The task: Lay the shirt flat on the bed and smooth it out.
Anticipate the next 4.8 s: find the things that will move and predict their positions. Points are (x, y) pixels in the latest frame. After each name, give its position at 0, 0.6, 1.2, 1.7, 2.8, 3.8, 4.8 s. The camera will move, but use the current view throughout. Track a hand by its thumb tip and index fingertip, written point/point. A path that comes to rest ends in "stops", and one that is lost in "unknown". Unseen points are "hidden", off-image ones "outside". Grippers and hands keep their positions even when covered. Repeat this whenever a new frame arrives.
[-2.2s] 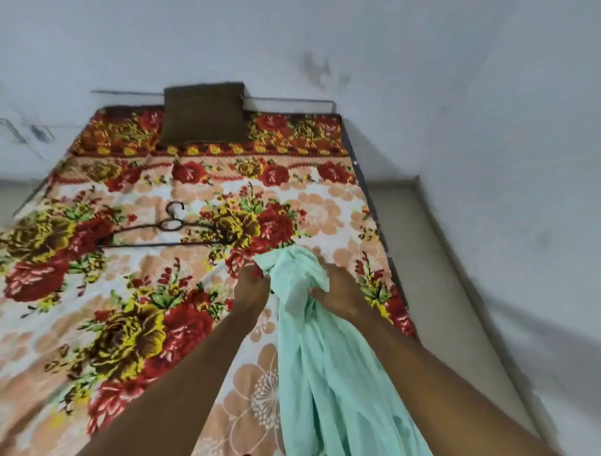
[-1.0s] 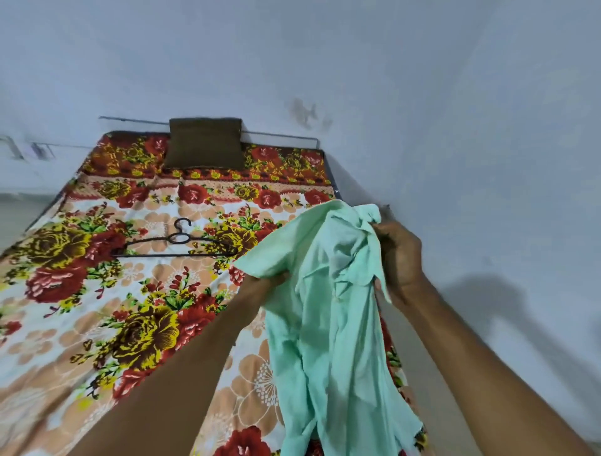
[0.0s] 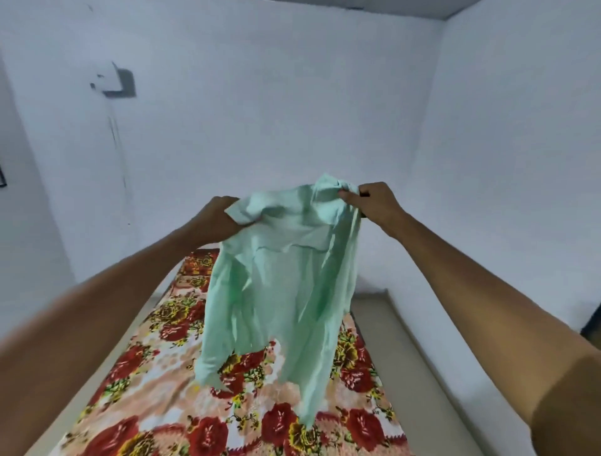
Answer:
mint green button-up shirt: (280, 287) (279, 371) (271, 362) (270, 389) (272, 391) (269, 407) (263, 411)
left hand: (259, 220)/(252, 219) (226, 261)/(227, 231) (237, 249)/(240, 239) (227, 276)/(230, 282) (247, 312)/(244, 308) (244, 389)/(241, 391) (223, 438)/(215, 411)
right hand: (338, 194)/(360, 209) (308, 259)/(284, 243) (301, 222)/(299, 232) (300, 269)/(304, 259) (282, 298)/(288, 298) (256, 388)/(261, 392) (235, 415)/(239, 424)

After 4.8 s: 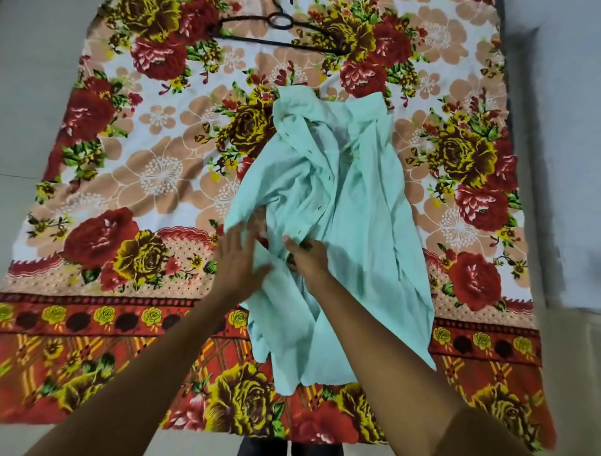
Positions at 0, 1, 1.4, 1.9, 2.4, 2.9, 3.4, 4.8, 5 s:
mint green button-up shirt: (331, 240) (323, 242) (324, 247) (325, 250) (323, 248) (322, 249) (325, 244) stops
left hand: (268, 266)/(253, 226) (274, 302)/(268, 304) (259, 321)/(249, 321) (254, 341)/(232, 351) (239, 346)/(219, 349) (306, 259)/(315, 240) (343, 205)/(338, 206) (344, 202)/(347, 201) (357, 207)/(349, 192)
right hand: (286, 238)/(291, 246) (312, 288)/(309, 287) (325, 298)/(324, 298) (321, 337)/(323, 327) (296, 339)/(302, 338) (334, 241)/(329, 242) (364, 188)/(372, 172) (365, 193)/(376, 208) (364, 202)/(368, 208)

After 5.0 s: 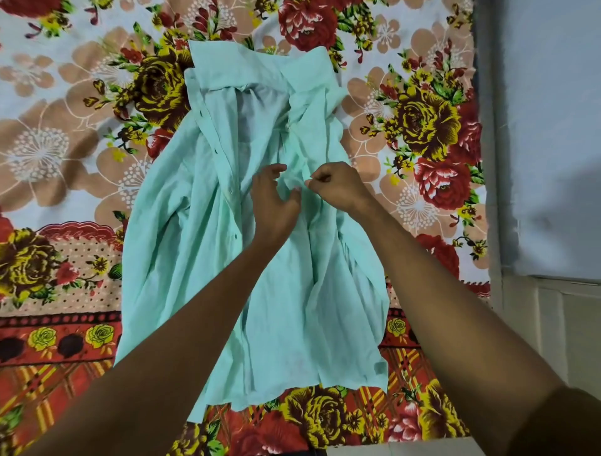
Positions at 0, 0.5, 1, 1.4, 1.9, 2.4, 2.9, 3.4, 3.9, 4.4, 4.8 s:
mint green button-up shirt: (265, 235) (264, 241) (261, 234) (259, 243) (257, 247) (259, 255) (261, 254) (262, 254) (262, 246) (261, 239) (260, 226)
left hand: (296, 189)/(287, 171) (298, 188)/(296, 194) (322, 280)/(310, 270) (313, 349)/(300, 329) (297, 363)/(279, 348) (270, 351)/(265, 346) (305, 410)/(288, 397) (307, 349)/(266, 361) (328, 280)/(319, 245) (320, 208)/(311, 180) (311, 213)/(313, 184)
right hand: (308, 182)/(313, 189) (324, 179)/(317, 174) (330, 267)/(331, 261) (326, 296)/(330, 266) (327, 325)/(328, 300) (315, 333)/(326, 303) (344, 363)/(340, 348) (322, 340)/(330, 319) (372, 275)/(396, 254) (457, 224)/(452, 215) (375, 185)/(381, 174)

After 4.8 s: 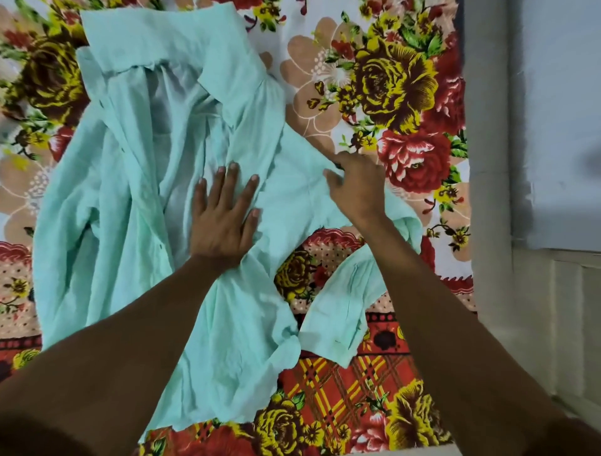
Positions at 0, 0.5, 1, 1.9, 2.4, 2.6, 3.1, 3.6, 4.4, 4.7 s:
mint green button-up shirt: (193, 230) (193, 221) (188, 228) (195, 253) (188, 260) (178, 268) (163, 269) (164, 281) (99, 308) (64, 332)
left hand: (252, 210)/(249, 176) (249, 208)/(244, 174) (255, 212)/(247, 175) (353, 303)/(344, 313) (364, 376)/(344, 343) (317, 365)/(309, 358) (33, 317)/outside outside outside outside
right hand: (324, 171)/(334, 156) (298, 226)/(309, 229) (314, 226)/(311, 237) (380, 324)/(372, 321) (384, 368)/(412, 355) (335, 363)/(349, 340) (82, 335)/(68, 302) (120, 320)/(107, 290) outside/(7, 367) outside

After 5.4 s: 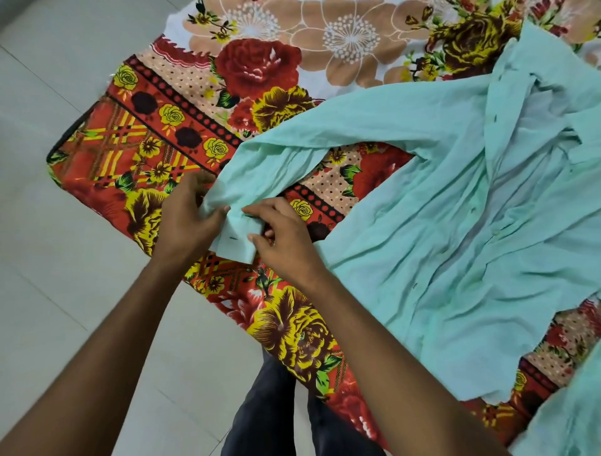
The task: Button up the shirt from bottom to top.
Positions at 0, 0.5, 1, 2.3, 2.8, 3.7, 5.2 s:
mint green button-up shirt: (488, 209) (502, 217) (490, 249) (499, 257) (507, 257) (505, 253) (488, 245)
left hand: (227, 208)/(213, 180) (385, 272)/(402, 254) (403, 313)/(405, 297) (426, 302)/(429, 309) (408, 290)/(408, 287) (430, 309)/(433, 310) (449, 275)/(454, 275)
right hand: (255, 235)/(248, 211) (417, 263)/(408, 247) (437, 348)/(455, 341) (454, 337)/(456, 326) (444, 331)/(449, 319) (447, 322)/(446, 313) (484, 299)/(483, 299)

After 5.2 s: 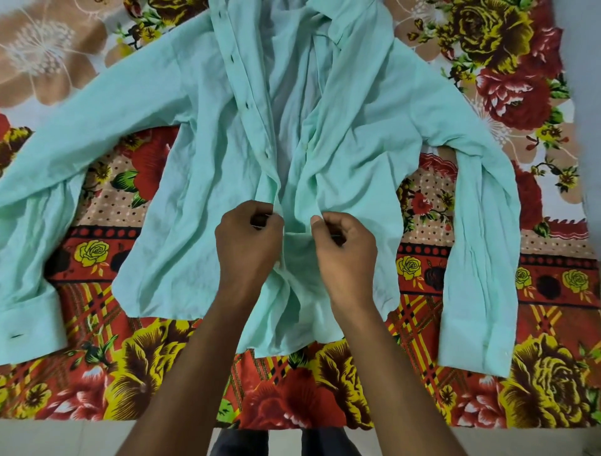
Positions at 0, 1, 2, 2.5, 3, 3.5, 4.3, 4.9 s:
mint green button-up shirt: (282, 165) (286, 158) (283, 164) (285, 162) (287, 159) (288, 156) (284, 151) (283, 149)
left hand: (272, 217)/(278, 213) (290, 215)/(306, 207) (283, 220)/(277, 217) (288, 215)/(285, 208) (280, 214)/(294, 215) (291, 207)/(291, 209) (285, 203)/(292, 204) (272, 146)/(270, 146)
right hand: (317, 217)/(316, 218) (334, 205)/(324, 196) (302, 230)/(313, 236) (318, 217)/(318, 214) (306, 204)/(303, 202) (301, 202)/(295, 201) (299, 196)/(299, 201) (305, 167)/(313, 164)

